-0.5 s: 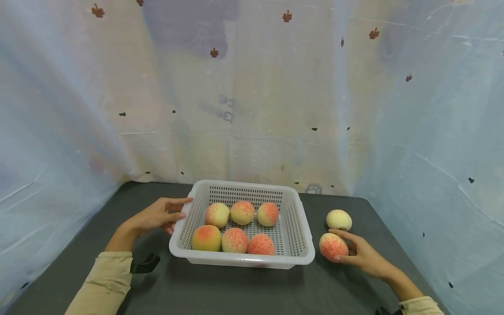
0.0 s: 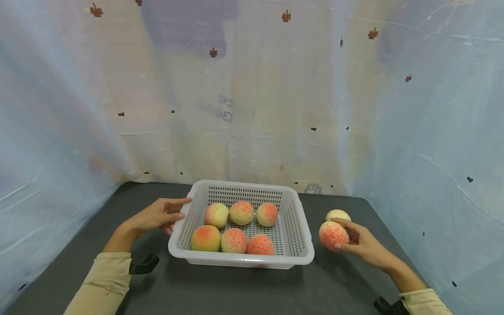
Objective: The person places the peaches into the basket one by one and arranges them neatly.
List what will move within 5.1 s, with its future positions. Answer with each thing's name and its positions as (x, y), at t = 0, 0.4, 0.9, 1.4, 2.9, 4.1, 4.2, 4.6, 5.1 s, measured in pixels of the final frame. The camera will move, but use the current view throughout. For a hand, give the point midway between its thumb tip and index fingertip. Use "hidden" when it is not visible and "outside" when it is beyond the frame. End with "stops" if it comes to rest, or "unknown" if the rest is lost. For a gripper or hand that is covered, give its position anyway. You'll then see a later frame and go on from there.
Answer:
red speckled peach: (333, 236) (333, 228) (326, 222) (314, 217) (283, 213) (273, 226) (273, 226) (274, 228) (275, 230)
right hand: (330, 233) (331, 225) (323, 220) (312, 215) (277, 211) (268, 224) stops

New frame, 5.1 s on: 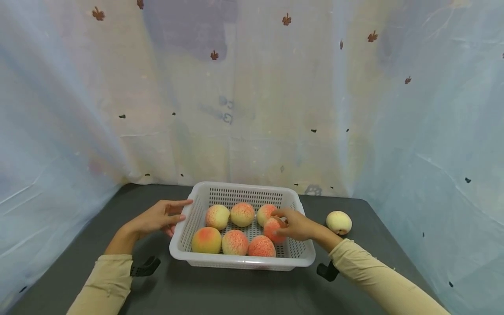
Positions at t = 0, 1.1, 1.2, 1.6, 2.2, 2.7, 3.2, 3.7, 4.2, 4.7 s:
right hand: (269, 224) (294, 204) (300, 202) (316, 201) (331, 201) (334, 198) (333, 203) (336, 208) (332, 213) (333, 219)

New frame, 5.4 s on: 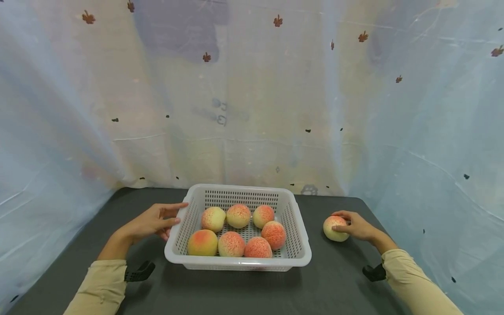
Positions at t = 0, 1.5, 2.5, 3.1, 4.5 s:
pale yellow peach with pink blush: (336, 228) (321, 213) (307, 207) (290, 206) (253, 209)
right hand: (329, 222) (317, 207) (301, 203) (284, 201) (244, 205)

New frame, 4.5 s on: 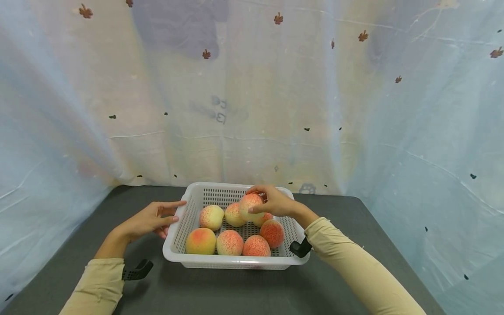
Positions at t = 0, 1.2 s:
pale yellow peach with pink blush: (252, 207) (248, 225)
right hand: (243, 203) (239, 214)

